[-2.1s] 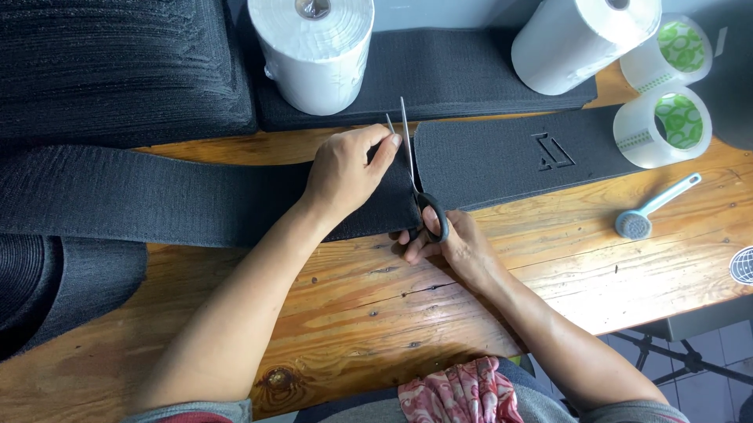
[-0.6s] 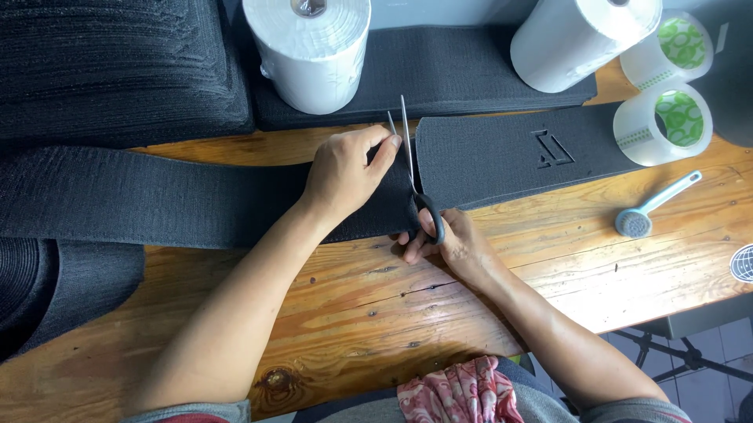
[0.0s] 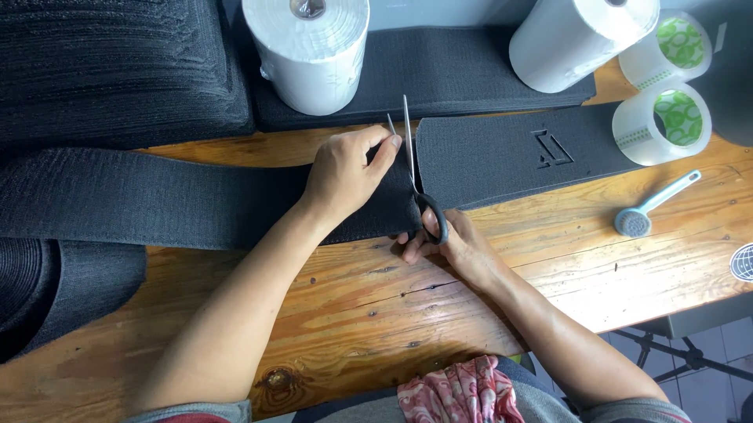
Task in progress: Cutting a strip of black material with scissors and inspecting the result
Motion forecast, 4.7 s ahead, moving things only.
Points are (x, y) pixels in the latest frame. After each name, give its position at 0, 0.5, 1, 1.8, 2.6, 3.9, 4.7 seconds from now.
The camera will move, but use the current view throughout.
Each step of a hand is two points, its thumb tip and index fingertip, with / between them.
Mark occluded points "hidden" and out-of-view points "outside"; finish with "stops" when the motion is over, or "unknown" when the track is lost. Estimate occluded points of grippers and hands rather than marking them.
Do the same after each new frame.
black-handled scissors: (416, 193) (417, 195) (417, 211) (410, 197) stops
right hand: (418, 207)/(409, 237) (427, 213)/(415, 229) (424, 229)/(416, 247) (419, 215)/(409, 233) (414, 211)/(408, 233) (414, 209)/(407, 229) (423, 202)/(408, 231)

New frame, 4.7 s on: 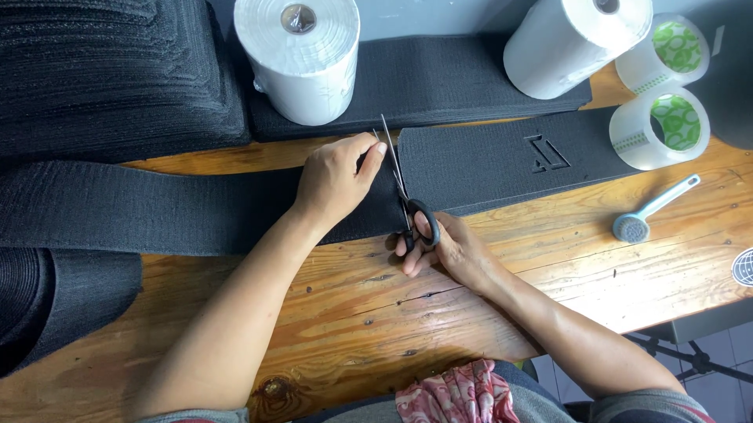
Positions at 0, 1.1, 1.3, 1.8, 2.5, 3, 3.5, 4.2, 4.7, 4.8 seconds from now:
black-handled scissors: (405, 201) (545, 118) (485, 108) (449, 132) (438, 135) (436, 140) (440, 144) (453, 137) stops
left hand: (380, 144)/(376, 160) (379, 147)/(377, 155) (379, 148)/(378, 154) (379, 147)/(381, 151) (382, 148)/(382, 151) (391, 162)/(387, 155) (394, 161)/(391, 156) stops
right hand: (418, 211)/(404, 239) (532, 173)/(511, 162) (474, 156)/(452, 140) (444, 167)/(428, 159) (433, 167)/(420, 161) (431, 174)/(422, 165) (435, 179)/(425, 167) (437, 174)/(431, 137) (433, 181)/(425, 143) (432, 182)/(424, 142)

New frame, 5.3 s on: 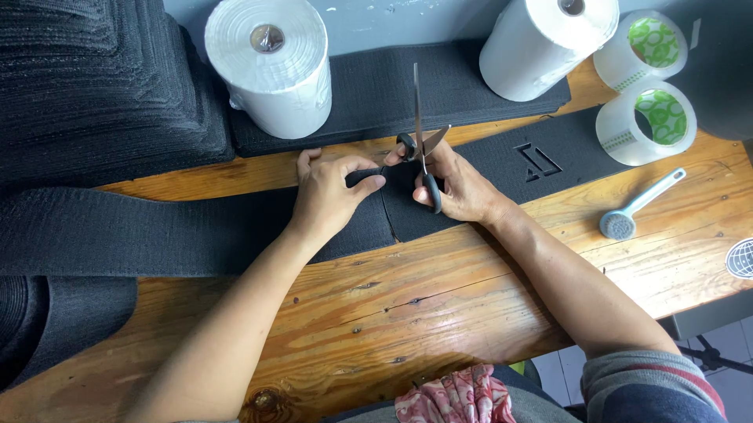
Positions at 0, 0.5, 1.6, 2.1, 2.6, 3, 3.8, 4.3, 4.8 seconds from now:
black-handled scissors: (421, 150) (420, 155) (418, 153) (420, 153) (424, 155) (436, 154) (453, 149) (442, 156) (433, 154)
right hand: (413, 194)/(402, 157) (413, 199)/(398, 161) (415, 194)/(398, 164) (416, 197)/(397, 165) (421, 201)/(399, 165) (405, 196)/(414, 148) (428, 189)/(432, 148) (416, 194)/(424, 152) (409, 192)/(416, 152)

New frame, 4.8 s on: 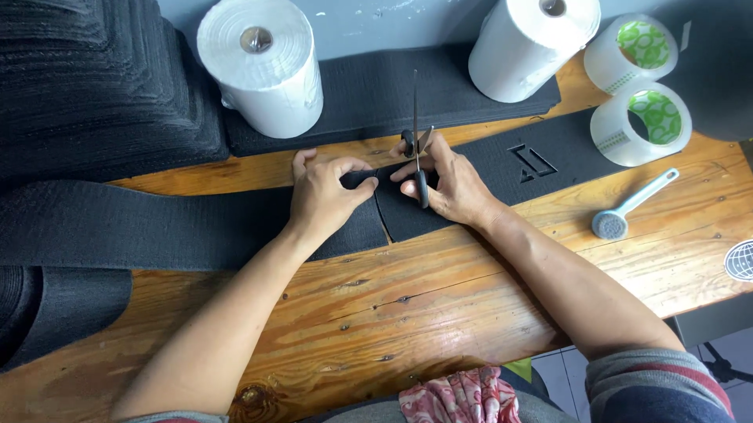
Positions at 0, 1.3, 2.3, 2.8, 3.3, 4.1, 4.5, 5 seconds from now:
black-handled scissors: (418, 150) (407, 167) (414, 168) (412, 169) (411, 174) (436, 261) (431, 285) (407, 255)
left hand: (376, 179)/(370, 171) (379, 181)/(371, 176) (367, 171)/(365, 174) stops
right hand: (395, 188)/(402, 149) (392, 199)/(402, 154) (395, 192)/(404, 155) (394, 194)/(404, 155) (388, 199)/(401, 160) (448, 280)/(427, 302) (436, 297)/(424, 325) (409, 262)/(397, 297)

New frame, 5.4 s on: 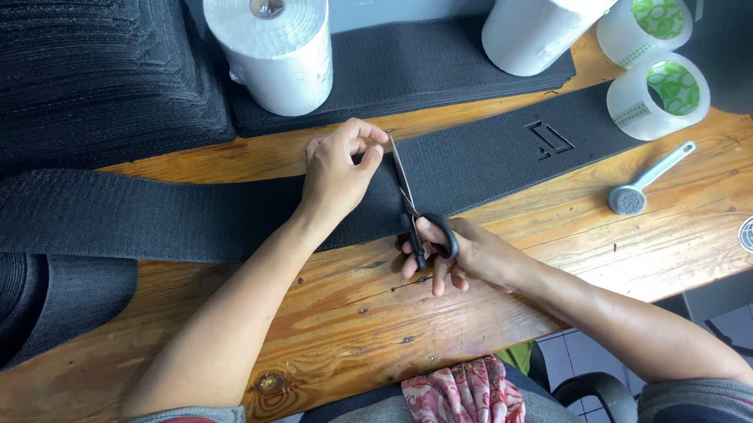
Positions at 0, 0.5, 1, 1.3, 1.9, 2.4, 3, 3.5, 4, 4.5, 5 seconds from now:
left hand: (376, 150)/(386, 140) (375, 148)/(387, 140) (377, 150)/(401, 139) (380, 150)/(401, 144) (381, 149)/(400, 138) (395, 155)/(390, 122) (392, 158)/(403, 123) (406, 157)/(401, 124) (401, 162)/(401, 145) (403, 157)/(405, 128) (388, 148)/(386, 135)

